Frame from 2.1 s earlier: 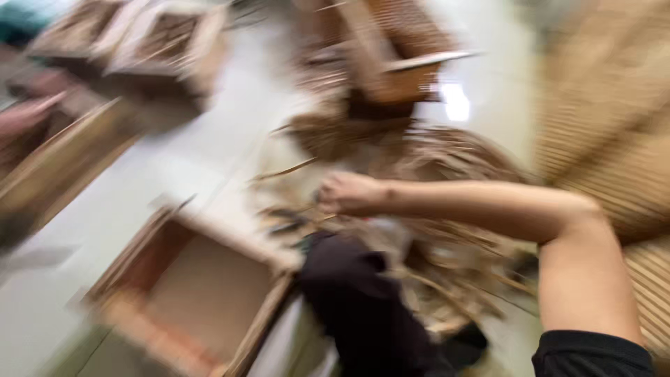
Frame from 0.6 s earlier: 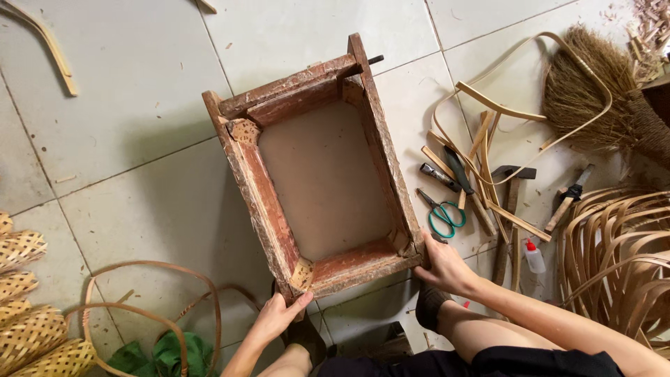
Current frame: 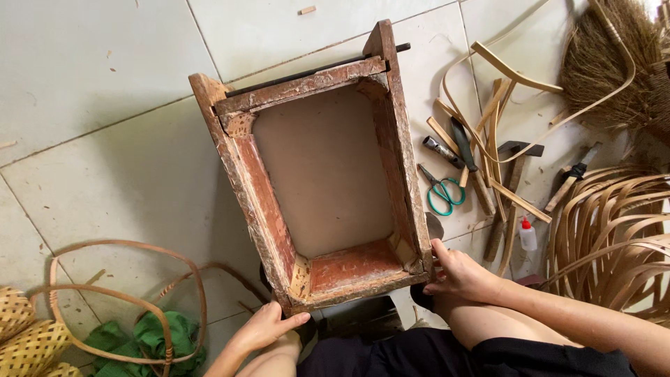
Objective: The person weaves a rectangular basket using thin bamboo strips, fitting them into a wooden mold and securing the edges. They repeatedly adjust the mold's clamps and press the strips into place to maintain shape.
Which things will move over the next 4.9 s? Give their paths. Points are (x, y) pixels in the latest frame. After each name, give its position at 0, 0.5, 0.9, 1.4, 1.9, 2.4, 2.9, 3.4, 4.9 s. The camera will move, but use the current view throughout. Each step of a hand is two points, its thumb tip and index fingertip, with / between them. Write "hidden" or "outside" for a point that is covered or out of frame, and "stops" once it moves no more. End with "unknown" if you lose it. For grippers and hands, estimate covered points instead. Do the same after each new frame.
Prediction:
rectangular wooden mold with clamp rods: (319, 183) (324, 181) (330, 185) (330, 186) (333, 183) (328, 184) (329, 179) (332, 175) (337, 171)
left hand: (305, 318)/(279, 322) (210, 189)/(198, 174) (231, 82)/(223, 79) (232, 84)/(220, 78) (232, 77)/(210, 70) (234, 85)/(225, 79) (227, 88)/(213, 81) (235, 89)/(224, 81) (239, 85)/(206, 72)
right hand: (427, 290)/(431, 252) (430, 163)/(422, 149) (335, 94)/(305, 38) (334, 72)/(306, 45) (305, 66)/(295, 62) (368, 98)/(388, 34) (402, 47)/(386, 42) (412, 39)/(400, 38) (413, 44)/(397, 37)

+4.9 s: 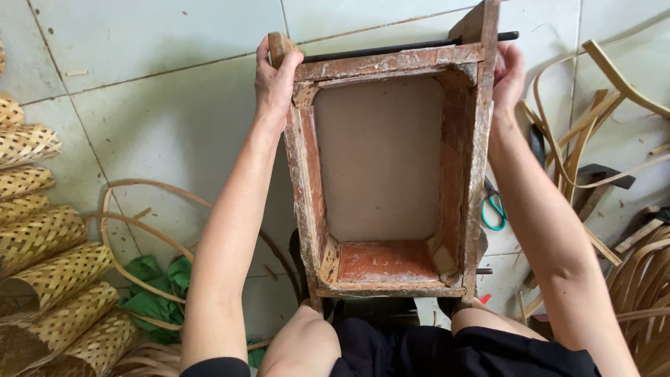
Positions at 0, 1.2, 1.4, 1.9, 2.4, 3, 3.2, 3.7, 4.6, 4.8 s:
rectangular wooden mold with clamp rods: (385, 170) (382, 172) (379, 173) (383, 175) (380, 172) (381, 177) (383, 175) (384, 178) (379, 132) (384, 131)
left hand: (300, 58)/(268, 36) (299, 58)/(298, 68) (300, 58)/(300, 65) (300, 54)/(303, 62) (299, 58)/(297, 66) (298, 55)/(297, 57) (301, 56)/(297, 58) (298, 58)/(291, 55) (310, 211)/(283, 190) (311, 250)/(300, 230)
right hand: (514, 38)/(494, 26) (488, 30)/(490, 20) (476, 24)/(483, 39) (488, 17)/(491, 1) (478, 26)/(483, 37) (478, 19)/(485, 3) (476, 20)/(480, 35) (486, 19)/(490, 15) (482, 220)/(497, 178) (510, 235)/(497, 211)

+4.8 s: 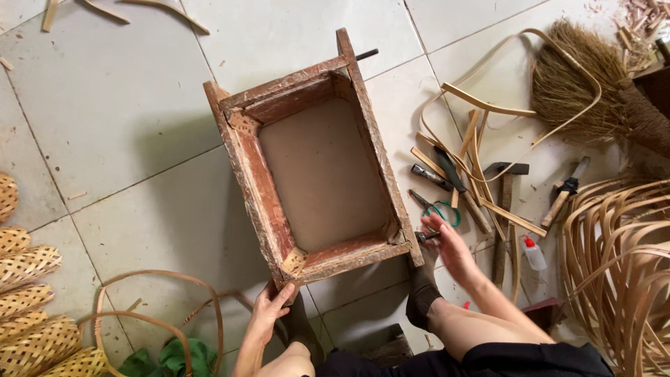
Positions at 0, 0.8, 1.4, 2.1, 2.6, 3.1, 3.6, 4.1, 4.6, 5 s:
rectangular wooden mold with clamp rods: (316, 170) (318, 171) (316, 171) (317, 171) (314, 176) (306, 179) stops
left hand: (288, 288)/(280, 278) (293, 286)/(287, 270) (296, 293)/(290, 275) (290, 287)/(279, 265) (285, 293)/(271, 272) (275, 296)/(267, 278) (274, 304)/(262, 279) (274, 305)/(264, 278) (271, 305)/(259, 284) (278, 299)/(266, 278)
right hand: (444, 227)/(433, 213) (444, 240)/(430, 237) (442, 238)/(430, 234) (445, 241)/(431, 235) (441, 247)/(427, 242) (437, 251)/(423, 244) (431, 252)/(417, 247) (429, 253)/(416, 248) (430, 252)/(417, 246) (431, 247)/(417, 241)

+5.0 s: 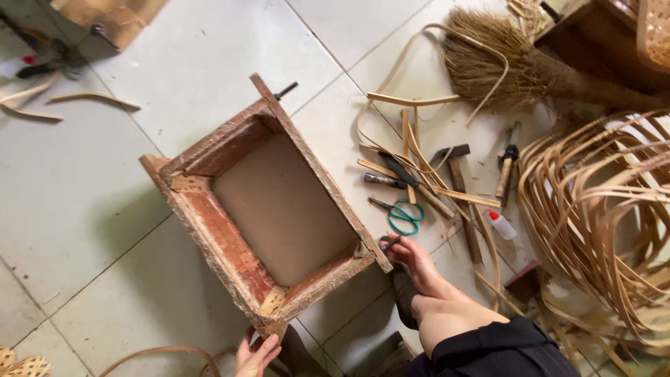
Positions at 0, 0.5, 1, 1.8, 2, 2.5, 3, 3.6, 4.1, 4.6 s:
rectangular wooden mold with clamp rods: (267, 209) (274, 209) (262, 208) (258, 211) (256, 213) (258, 212) (258, 212) (263, 211) (276, 203) (291, 210)
dark metal tubular socket wrench: (384, 180) (384, 180) (384, 180) (384, 180) (384, 180) (384, 180) (403, 213) (386, 246) (394, 237) hidden
left hand: (275, 336)/(260, 318) (276, 330)/(263, 314) (271, 336)/(258, 316) (269, 340)/(258, 311) (269, 343)/(256, 315) (270, 339)/(259, 323) (269, 336)/(266, 330) (269, 339)/(270, 332) (291, 328)/(293, 327) (300, 337)/(301, 340)
right hand: (405, 240)/(392, 238) (408, 234)/(392, 235) (403, 243)/(391, 242) (378, 250)/(379, 247) (376, 249)/(377, 247) (373, 215)/(377, 212) (414, 218)/(400, 211) (393, 258)/(394, 250) (398, 252)/(397, 242) (404, 247)/(401, 239)

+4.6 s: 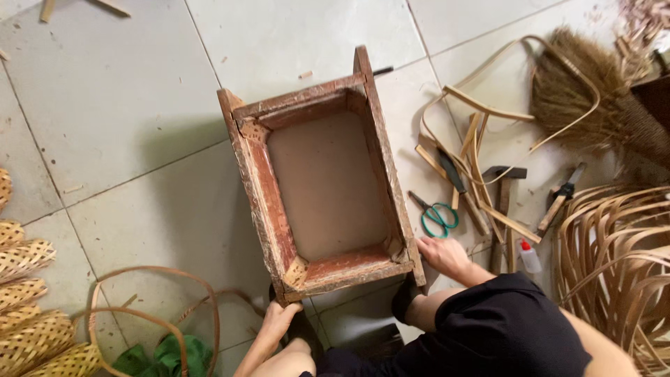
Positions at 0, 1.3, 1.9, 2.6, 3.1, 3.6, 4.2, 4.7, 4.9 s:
rectangular wooden mold with clamp rods: (321, 183) (318, 201) (317, 201) (326, 205) (325, 196) stops
left hand: (297, 306)/(296, 308) (261, 265)/(262, 259) (239, 117)/(240, 124) (245, 114)/(248, 116) (244, 117)/(245, 121) (246, 116)/(241, 127) (249, 115)/(253, 122) (245, 113)/(250, 119) (240, 123)/(243, 125)
right hand: (423, 253)/(422, 245) (447, 257)/(443, 247) (396, 74)/(384, 64) (373, 103)/(381, 102) (378, 70)/(382, 77) (391, 71)/(380, 57) (383, 82)/(378, 80) (376, 94)/(387, 94) (372, 74)/(365, 64)

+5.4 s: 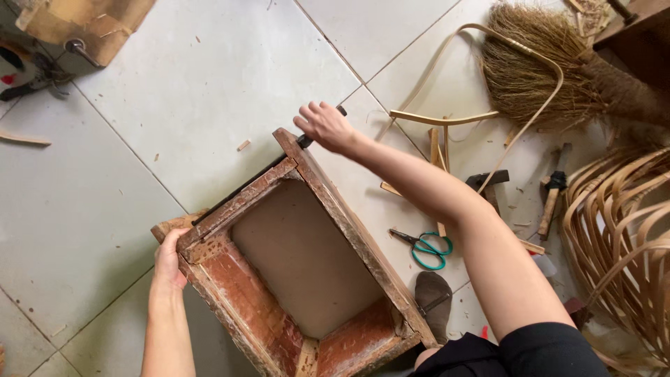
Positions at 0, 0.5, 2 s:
rectangular wooden mold with clamp rods: (298, 272) (298, 269) (309, 295)
dark metal tubular socket wrench: (325, 125) (327, 124) (423, 247)
left hand: (182, 225)/(191, 225) (183, 225)/(191, 225) (471, 293)/(503, 274)
right hand: (304, 126)/(302, 121) (295, 126)/(295, 121) (467, 280)/(463, 260)

